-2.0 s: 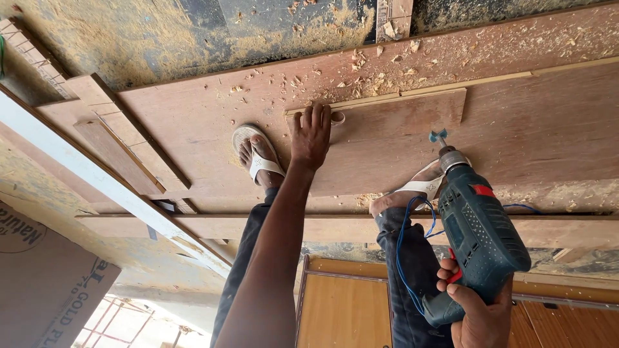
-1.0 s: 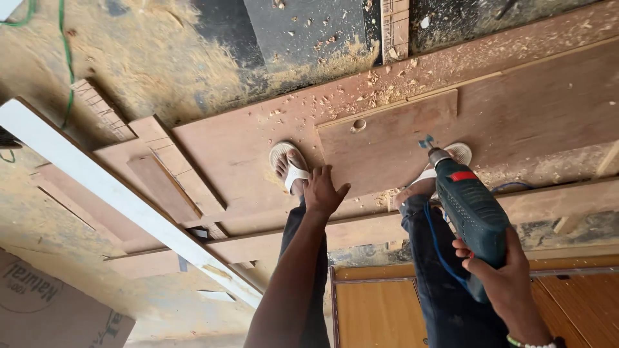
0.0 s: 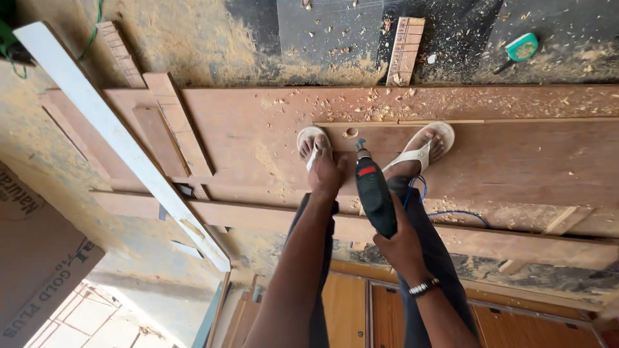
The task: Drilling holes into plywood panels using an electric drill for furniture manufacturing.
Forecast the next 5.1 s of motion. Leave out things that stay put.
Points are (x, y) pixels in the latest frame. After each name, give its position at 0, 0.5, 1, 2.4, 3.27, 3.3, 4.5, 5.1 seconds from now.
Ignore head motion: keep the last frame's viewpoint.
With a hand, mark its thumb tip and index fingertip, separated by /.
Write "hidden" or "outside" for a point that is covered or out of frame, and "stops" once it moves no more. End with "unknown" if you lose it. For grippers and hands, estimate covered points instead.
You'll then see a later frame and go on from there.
teal electric drill: (374, 193) (389, 173) (374, 180) (366, 181) stops
left hand: (346, 157)/(330, 151) (340, 129)/(338, 112) (339, 132)/(336, 118) (373, 166)/(376, 171) stops
right hand: (377, 236)/(394, 192) (384, 218)/(407, 175) (373, 220)/(394, 178) (370, 214)/(381, 172) stops

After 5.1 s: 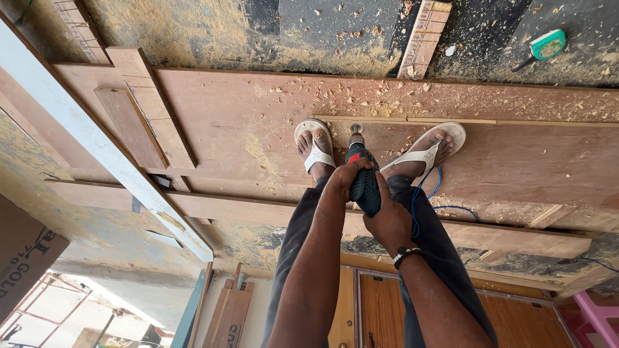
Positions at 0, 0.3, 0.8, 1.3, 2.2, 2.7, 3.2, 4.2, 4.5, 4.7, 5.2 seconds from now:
teal electric drill: (365, 182) (364, 182) (365, 183) (365, 181) (366, 182) (367, 181) (368, 178) (402, 173) (410, 151) (398, 156) (363, 177)
short plywood template with round hole: (383, 133) (383, 133) (383, 133) (383, 133) (383, 133) (383, 133) (383, 133) (383, 133) (382, 121) (386, 144) (386, 144)
left hand: (370, 164)/(371, 170) (370, 164)/(370, 171) (371, 164)/(370, 171) (371, 163)/(370, 171) (373, 164)/(370, 170) (373, 161)/(373, 167) (375, 159)/(372, 166) (356, 145)/(339, 136) (347, 141)/(339, 120) (361, 156)/(354, 143) (351, 129)/(363, 137)
right hand: (367, 215)/(381, 171) (367, 215)/(381, 172) (367, 215)/(381, 172) (367, 214)/(381, 171) (366, 216)/(383, 171) (367, 213)/(383, 169) (368, 211)/(386, 167) (391, 209)/(423, 173) (396, 195)/(428, 155) (389, 198)/(417, 156) (368, 220)/(382, 176)

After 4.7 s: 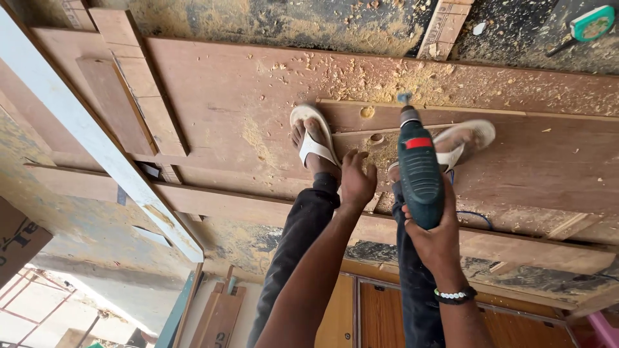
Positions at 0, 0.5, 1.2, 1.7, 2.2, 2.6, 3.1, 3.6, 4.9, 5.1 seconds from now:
teal electric drill: (421, 171) (376, 191) (384, 188) (382, 179) (380, 183) (387, 186) (379, 188) (404, 213) (538, 283) (528, 274)
left hand: (374, 167)/(366, 152) (365, 137)/(377, 147) (377, 136)/(385, 148) (390, 151)/(390, 163) (385, 156)/(389, 164) (392, 157)/(394, 167) (383, 158)/(390, 166) (394, 163)/(405, 178) (366, 153)/(328, 130) (307, 107)/(269, 102)
right hand: (408, 217)/(443, 172) (380, 240)/(399, 192) (384, 230)/(403, 185) (379, 221)/(403, 176) (383, 221)/(401, 173) (389, 224)/(407, 178) (384, 228)/(399, 178) (404, 262)/(431, 214) (500, 299)/(538, 290) (486, 287)/(516, 279)

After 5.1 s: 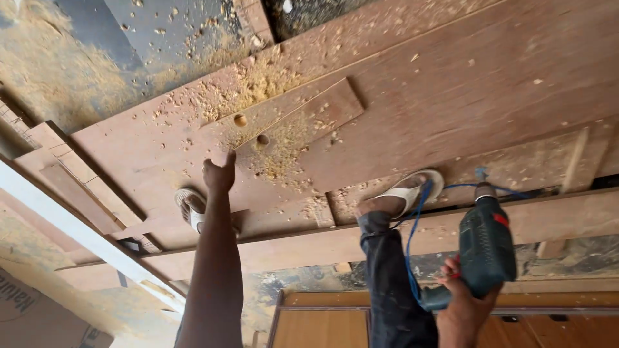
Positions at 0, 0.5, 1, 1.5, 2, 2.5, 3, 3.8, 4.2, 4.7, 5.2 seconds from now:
teal electric drill: (486, 246) (442, 227) (449, 230) (455, 208) (574, 191) (600, 177) (614, 157) outside outside outside outside
short plywood template with round hole: (298, 128) (298, 128) (298, 128) (283, 133) outside outside outside outside outside outside outside
left hand: (234, 153)/(206, 161) (248, 115)/(194, 115) (228, 136)/(175, 135) (270, 167)/(242, 136) (508, 70)/(481, 20) (491, 39)/outside (516, 10)/outside (460, 11)/outside (468, 10)/outside (465, 15)/outside (494, 13)/outside
right hand: (442, 276)/(478, 257) (411, 264)/(438, 239) (415, 262)/(447, 237) (430, 252)/(451, 227) (532, 229)/(564, 208) (570, 202)/(591, 190) (583, 191)/(610, 176) outside outside outside outside

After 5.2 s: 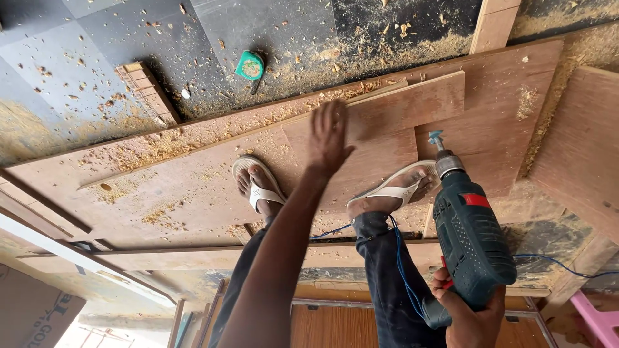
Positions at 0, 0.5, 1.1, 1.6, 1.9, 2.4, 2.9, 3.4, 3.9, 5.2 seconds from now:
teal electric drill: (471, 238) (477, 243) (477, 240) (469, 240) (468, 241) (440, 239) (464, 266) (508, 263) (388, 184) (325, 204)
short plywood template with round hole: (382, 113) (381, 116) (374, 118) (376, 119) (375, 122) (349, 145) (349, 145) (349, 145) (354, 135) (318, 135)
left hand: (354, 150)/(340, 99) (382, 132)/(376, 90) (328, 164)/(304, 119) (316, 156)/(306, 120) (318, 157)/(306, 121) (324, 202)/(298, 179) (354, 195)/(333, 183) (334, 200)/(315, 178) (314, 164)/(298, 135) (329, 158)/(337, 168)
right hand: (440, 288)/(474, 255) (444, 294)/(477, 258) (445, 293)/(480, 258) (437, 292)/(472, 258) (437, 294)/(473, 259) (422, 290)/(446, 256) (448, 321)/(485, 277) (459, 321)/(506, 269) (371, 244)/(399, 190) (325, 248)/(334, 201)

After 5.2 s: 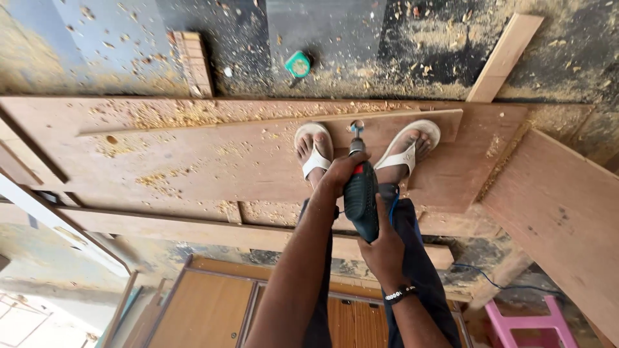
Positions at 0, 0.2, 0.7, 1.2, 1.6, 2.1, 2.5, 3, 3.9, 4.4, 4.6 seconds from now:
teal electric drill: (361, 195) (362, 193) (362, 198) (363, 192) (361, 186) (360, 180) (358, 183) (365, 181) (468, 177) (489, 181) (505, 188)
short plywood template with round hole: (385, 130) (385, 130) (385, 130) (385, 130) (385, 130) (385, 130) (385, 130) (385, 130) (390, 113) (392, 104) (392, 107)
left hand: (367, 153)/(368, 163) (365, 155)/(368, 164) (359, 160)/(365, 168) (367, 178)/(360, 183) (371, 175)/(371, 181) (370, 173)/(361, 175) (363, 177)/(365, 178) (368, 175)/(365, 175) (342, 131)/(344, 103) (334, 124)/(337, 97) (334, 121)/(336, 95)
right hand: (360, 236)/(381, 195) (363, 234)/(379, 192) (367, 243)/(376, 192) (374, 236)/(378, 184) (356, 222)/(384, 177) (361, 222)/(381, 173) (370, 221)/(373, 170) (376, 217)/(377, 170) (438, 230)/(468, 191) (456, 239)/(480, 203) (465, 245)/(490, 208)

